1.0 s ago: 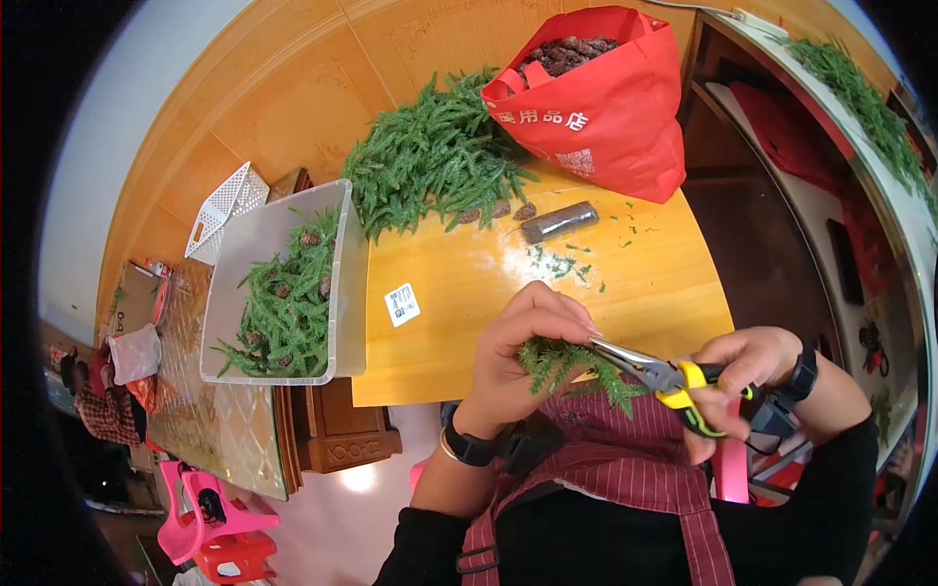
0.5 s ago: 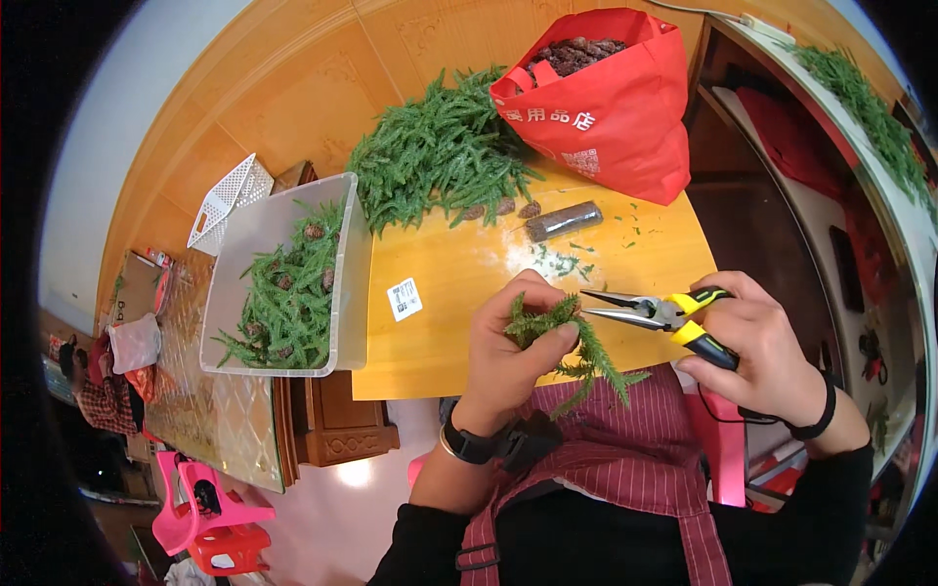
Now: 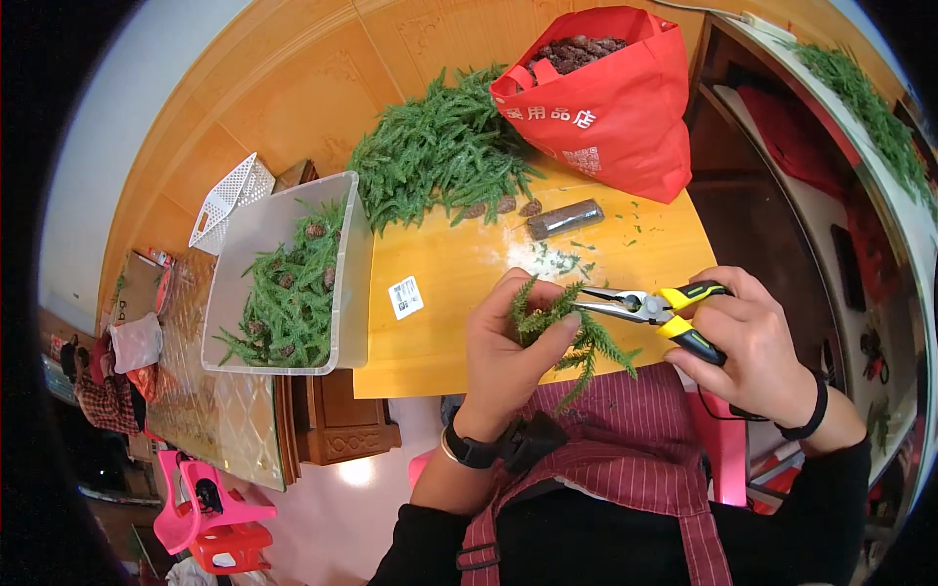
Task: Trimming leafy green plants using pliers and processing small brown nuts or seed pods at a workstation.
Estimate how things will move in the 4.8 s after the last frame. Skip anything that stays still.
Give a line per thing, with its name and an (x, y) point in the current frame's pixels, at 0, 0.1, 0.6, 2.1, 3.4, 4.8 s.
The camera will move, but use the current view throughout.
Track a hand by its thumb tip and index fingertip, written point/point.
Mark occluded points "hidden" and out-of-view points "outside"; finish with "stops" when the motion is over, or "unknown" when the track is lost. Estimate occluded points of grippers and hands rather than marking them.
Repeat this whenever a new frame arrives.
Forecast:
yellow and black needle-nose pliers: (655, 309) (657, 309) (655, 308) (661, 315) (671, 332) (665, 329)
green pine sprig: (572, 328) (573, 327) (573, 326) (576, 357) (578, 385) (592, 356)
left hand: (576, 323)/(562, 299) (575, 323)/(562, 299) (576, 321)/(562, 296) (570, 335)/(573, 302) (583, 364)/(587, 355) (592, 341)/(592, 307)
right hand: (680, 357)/(696, 326) (681, 357)/(696, 326) (679, 355)/(700, 331) (678, 361)/(691, 337) (687, 356)/(714, 330) (677, 368)/(700, 349)

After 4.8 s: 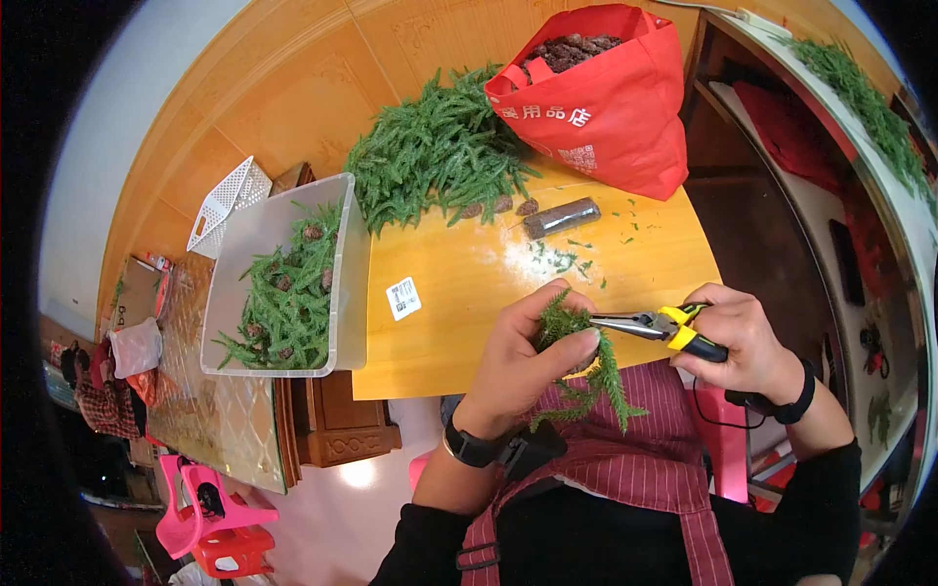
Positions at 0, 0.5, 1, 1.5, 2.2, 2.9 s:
green pine sprig: (591, 355) (587, 375) (577, 395) (579, 400) (601, 367) (604, 364)
left hand: (590, 339)/(590, 306) (580, 354)/(591, 336) (584, 370)/(619, 348) (588, 373)/(626, 360) (600, 361)/(594, 328) (606, 358)/(597, 322)
right hand: (676, 365)/(699, 346) (683, 360)/(702, 330) (686, 346)/(709, 317) (687, 343)/(716, 320) (688, 356)/(704, 324) (683, 358)/(700, 332)

